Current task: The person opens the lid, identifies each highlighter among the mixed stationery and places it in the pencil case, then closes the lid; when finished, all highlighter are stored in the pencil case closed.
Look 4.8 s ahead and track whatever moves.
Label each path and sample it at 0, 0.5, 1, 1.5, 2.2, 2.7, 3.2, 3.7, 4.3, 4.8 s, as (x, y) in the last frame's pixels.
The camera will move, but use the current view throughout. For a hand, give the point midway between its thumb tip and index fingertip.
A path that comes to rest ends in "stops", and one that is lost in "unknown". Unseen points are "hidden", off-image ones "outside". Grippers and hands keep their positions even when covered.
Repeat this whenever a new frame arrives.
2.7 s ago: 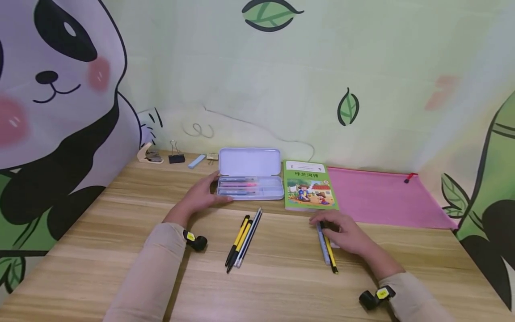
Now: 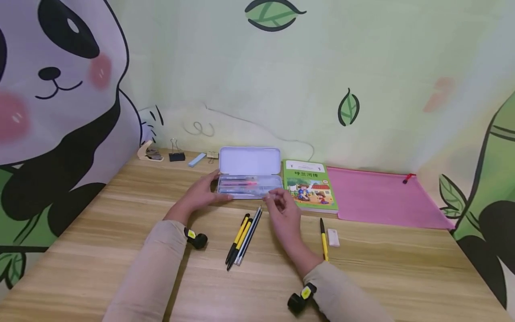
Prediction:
light blue highlighter: (252, 196) (240, 188) (240, 187) (240, 187) (239, 186) (239, 186) (239, 186) hidden hidden hidden
right hand: (264, 192) (250, 177) (250, 180) (251, 185) (256, 180) (277, 171) (283, 167) (272, 175) (270, 178) (269, 178)

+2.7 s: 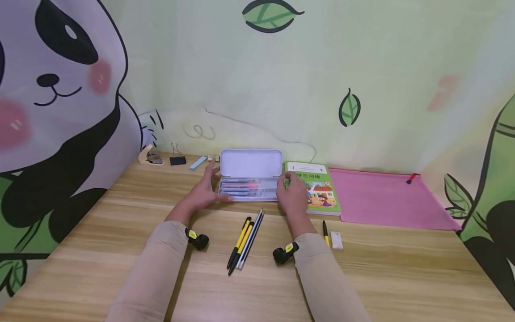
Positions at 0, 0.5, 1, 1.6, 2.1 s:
right hand: (278, 173) (284, 169) (274, 177) (271, 180) (270, 180)

